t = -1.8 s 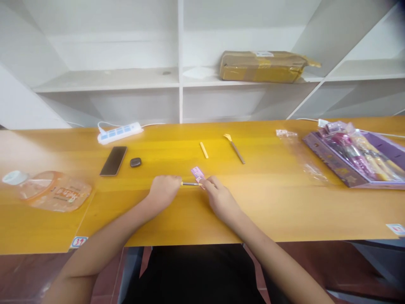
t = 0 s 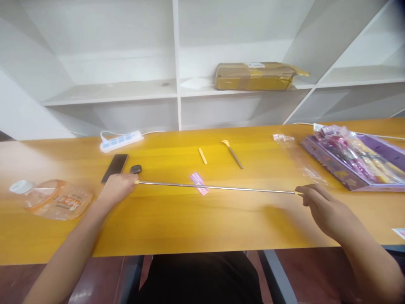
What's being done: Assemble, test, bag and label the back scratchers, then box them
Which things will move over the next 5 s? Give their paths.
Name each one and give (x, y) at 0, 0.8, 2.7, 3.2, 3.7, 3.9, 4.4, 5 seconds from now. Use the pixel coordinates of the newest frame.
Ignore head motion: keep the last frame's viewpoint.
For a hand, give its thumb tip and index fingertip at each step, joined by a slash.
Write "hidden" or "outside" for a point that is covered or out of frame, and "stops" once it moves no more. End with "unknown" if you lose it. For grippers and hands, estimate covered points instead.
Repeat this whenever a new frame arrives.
telescopic back scratcher with yellow handle: (214, 187) (218, 182) (183, 176) (182, 177) (181, 176) (181, 173) (180, 164) (185, 162)
clear plastic sleeve bag: (302, 159) (302, 159) hidden hidden (331, 91) (300, 76) (186, 160) (183, 158)
left hand: (130, 180)/(131, 186) (137, 182)/(137, 187) (173, 178)/(173, 183) (172, 178)/(173, 183) (173, 178)/(173, 182) (174, 177)/(174, 179) (181, 173)/(185, 176) (189, 179)/(188, 181)
right hand: (311, 201)/(296, 193) (304, 184)/(303, 182) unknown

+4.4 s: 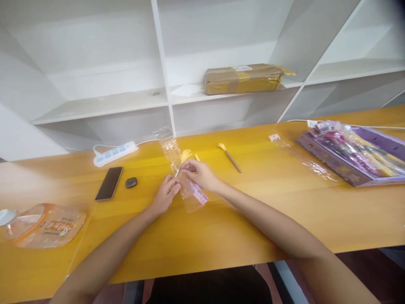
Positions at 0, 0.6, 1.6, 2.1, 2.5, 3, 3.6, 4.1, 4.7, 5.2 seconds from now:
telescopic back scratcher with yellow handle: (177, 174) (181, 173) (204, 181) (203, 182) (202, 185) (200, 185) (188, 183) (181, 187) (178, 181) (177, 179)
clear plastic sleeve bag: (180, 171) (178, 169) (160, 164) (163, 168) (163, 171) (173, 174) (171, 176) (167, 177) (166, 176) (173, 174)
left hand: (178, 184)/(182, 186) (186, 190)/(185, 192) (171, 174)/(171, 178) (176, 177)/(176, 179) (176, 178)/(176, 176) (183, 184)/(181, 184) (176, 177)/(177, 180) (188, 188)/(186, 200) (180, 180)/(184, 187) (197, 199)/(193, 209)
right hand: (182, 171)/(182, 170) (178, 175)/(182, 178) (208, 183)/(204, 182) (205, 185)/(201, 184) (204, 188)/(202, 192) (202, 190)/(199, 191) (198, 194)/(199, 197) (195, 196)/(203, 205) (201, 197)/(204, 206) (193, 205)/(194, 204)

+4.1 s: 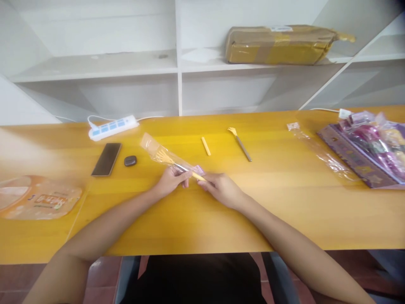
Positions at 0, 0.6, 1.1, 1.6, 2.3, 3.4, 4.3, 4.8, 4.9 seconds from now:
telescopic back scratcher with yellow handle: (184, 170) (181, 164) (180, 161) (177, 161) (182, 162) (183, 165) (185, 175) (183, 204) (186, 206)
clear plastic sleeve bag: (170, 158) (168, 157) (176, 156) (174, 159) (177, 155) (178, 158) (183, 170) (185, 203) (188, 209)
left hand: (192, 172)/(188, 184) (184, 162)/(187, 171) (201, 185)/(195, 194) (195, 176)/(192, 181) (197, 183)/(199, 183) (200, 189)/(204, 177) (183, 164)/(184, 164) (179, 160)/(176, 150) (183, 164)/(181, 154)
right hand: (199, 181)/(206, 190) (206, 183)/(207, 192) (196, 190)/(196, 189) (206, 186)/(201, 184) (200, 183)/(198, 180) (198, 183)/(199, 191) (197, 202)/(198, 207) (201, 184)/(209, 183) (203, 187)/(210, 177)

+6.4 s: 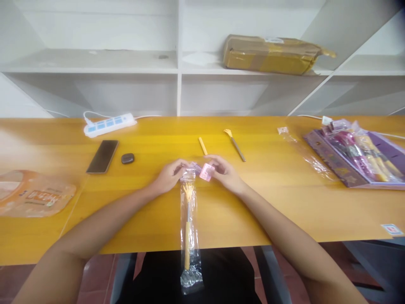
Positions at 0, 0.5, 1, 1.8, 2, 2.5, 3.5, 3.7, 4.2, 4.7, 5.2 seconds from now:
pink label card: (206, 172) (202, 168) (201, 165) (196, 170) (196, 171) (196, 174) (195, 179) (195, 179) (194, 179) (195, 179) (194, 173)
left hand: (187, 168)/(189, 169) (190, 172)/(195, 169) (188, 170)/(195, 167) (179, 165)/(195, 166) (180, 165)/(196, 165) (181, 166)/(197, 165) (182, 166)/(198, 165) (182, 166)/(198, 165) (181, 166)/(198, 165) (184, 167)/(198, 162) (196, 180)/(201, 171)
right hand: (207, 169)/(206, 163) (206, 170)/(210, 166) (205, 167)/(210, 166) (204, 171)/(201, 167) (205, 171)/(200, 166) (205, 173)/(197, 168) (202, 179)/(193, 174) (206, 173)/(197, 163) (205, 174)/(197, 171) (206, 175)/(196, 169) (207, 180)/(196, 165)

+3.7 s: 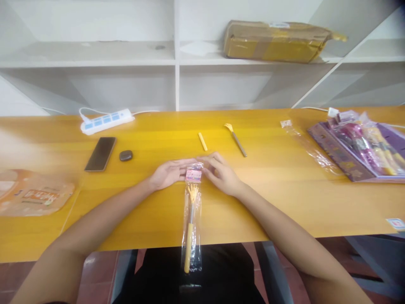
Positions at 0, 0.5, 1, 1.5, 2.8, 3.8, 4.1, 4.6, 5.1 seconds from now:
telescopic back scratcher with yellow handle: (190, 226) (191, 226) (191, 225) (191, 218) (191, 220) (190, 222) (193, 212) (203, 173) (202, 173)
clear plastic sleeve bag: (192, 231) (192, 230) (192, 229) (193, 224) (193, 226) (192, 227) (195, 216) (205, 171) (204, 170)
pink label card: (194, 176) (193, 176) (194, 175) (193, 169) (191, 169) (193, 171) (190, 163) (219, 129) (217, 130)
left hand: (180, 163)/(198, 161) (180, 162)/(197, 162) (183, 163)/(197, 158) (195, 176)/(200, 168) (193, 172)/(197, 170) (195, 176)/(197, 171) (190, 165)/(192, 161) (196, 181)/(194, 180) (196, 186)/(194, 183)
right hand: (205, 170)/(196, 159) (204, 170)/(196, 167) (205, 172)/(195, 165) (206, 177)/(195, 162) (203, 185)/(193, 181) (208, 176)/(209, 180) (194, 192)/(203, 199) (202, 168)/(200, 169) (199, 172)/(196, 171)

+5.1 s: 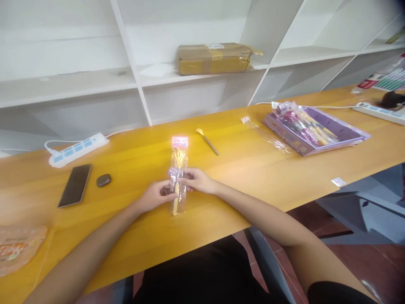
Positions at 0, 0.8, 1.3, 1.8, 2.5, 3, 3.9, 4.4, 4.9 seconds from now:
telescopic back scratcher with yellow handle: (178, 182) (177, 187) (362, 71) (311, 124) (300, 125) stops
clear plastic sleeve bag: (179, 179) (176, 184) (363, 61) (309, 122) (298, 123) stops
pink label card: (180, 142) (164, 147) (372, 4) (296, 101) (285, 104) stops
metal scratcher rod with yellow claw: (208, 142) (208, 142) (208, 142) (208, 142) (207, 141) (182, 146) (187, 116) (177, 148) (175, 151)
short yellow handle grip: (178, 150) (178, 150) (178, 150) (178, 150) (178, 150) (174, 161) (167, 181) (166, 185) (164, 185)
left hand: (178, 195)/(177, 193) (179, 196)/(174, 196) (174, 189)/(175, 198) (174, 189)/(175, 198) (175, 189)/(175, 200) (177, 193)/(176, 204) (170, 186)/(168, 193) (173, 183)/(161, 196) (170, 180)/(160, 195)
right hand: (176, 181)/(176, 180) (174, 190)/(174, 186) (348, 72)/(365, 72) (311, 128)/(326, 124) (206, 130)/(210, 131) (170, 144)/(176, 146) (173, 103)/(198, 124) (171, 126)/(181, 150) (170, 129)/(182, 151)

